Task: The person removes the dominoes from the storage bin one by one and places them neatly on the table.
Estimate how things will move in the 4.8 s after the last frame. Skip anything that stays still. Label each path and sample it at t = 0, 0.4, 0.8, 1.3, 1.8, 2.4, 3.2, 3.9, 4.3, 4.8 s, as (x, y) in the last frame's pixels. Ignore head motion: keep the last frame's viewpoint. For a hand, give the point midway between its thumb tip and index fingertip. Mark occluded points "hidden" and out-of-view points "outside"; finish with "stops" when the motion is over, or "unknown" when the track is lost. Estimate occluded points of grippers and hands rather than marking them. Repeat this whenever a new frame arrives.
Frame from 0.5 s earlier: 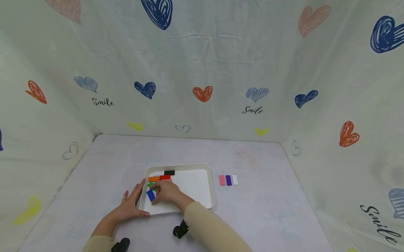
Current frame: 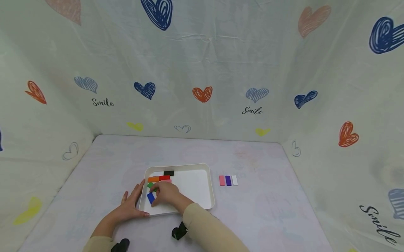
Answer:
blue domino: (151, 198) (151, 199) (155, 194) (165, 189) (181, 185) (201, 181) (221, 175) (236, 178) (239, 179) (242, 178)
right hand: (147, 201) (148, 202) (152, 197) (162, 191) (178, 187) (199, 184) (219, 178) (234, 180) (238, 181) (241, 180)

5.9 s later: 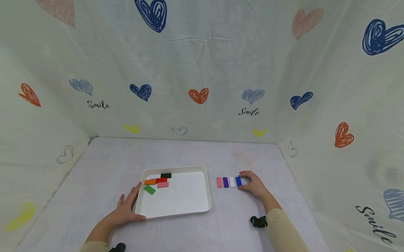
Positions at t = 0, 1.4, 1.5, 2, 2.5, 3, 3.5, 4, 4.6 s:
right hand: (237, 183) (237, 183) (237, 183) (236, 181) (214, 173) (178, 181) (159, 189) (148, 192) (145, 192)

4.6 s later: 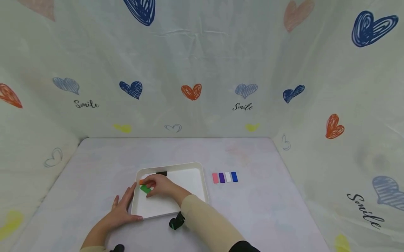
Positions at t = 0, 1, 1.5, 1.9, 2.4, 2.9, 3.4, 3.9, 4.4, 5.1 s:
green domino: (146, 189) (147, 189) (155, 181) (163, 177) (181, 175) (198, 173) (207, 173) (222, 172) (235, 173) (240, 177)
right hand: (140, 193) (142, 192) (149, 183) (158, 179) (176, 178) (194, 175) (204, 175) (219, 174) (232, 175) (238, 178)

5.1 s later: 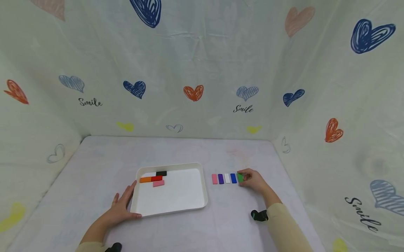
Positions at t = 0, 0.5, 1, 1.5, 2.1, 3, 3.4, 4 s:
right hand: (237, 180) (237, 179) (237, 180) (237, 180) (235, 171) (184, 182) (168, 188) (157, 186)

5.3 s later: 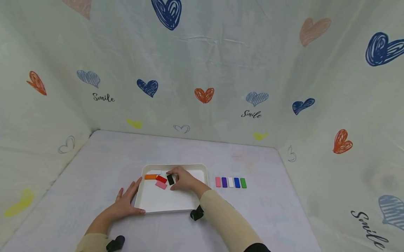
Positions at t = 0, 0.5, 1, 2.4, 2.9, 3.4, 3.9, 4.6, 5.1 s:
black domino: (170, 180) (170, 182) (174, 182) (216, 184) (219, 190) (220, 194) stops
right hand: (165, 183) (165, 185) (169, 185) (212, 186) (215, 193) (216, 197) stops

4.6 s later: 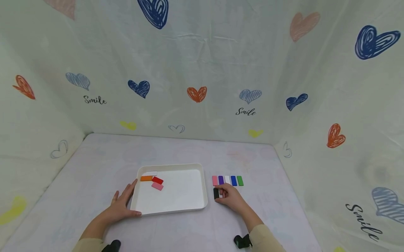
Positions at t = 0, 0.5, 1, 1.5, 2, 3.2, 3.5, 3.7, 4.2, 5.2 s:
red domino: (158, 180) (158, 180) (158, 180) (158, 180) (158, 180) (158, 180) (158, 181) (158, 181) (163, 184) (164, 186)
right hand: (213, 196) (213, 196) (213, 195) (202, 187) (176, 185) (152, 187) (151, 187) (153, 187) (156, 188) (159, 190)

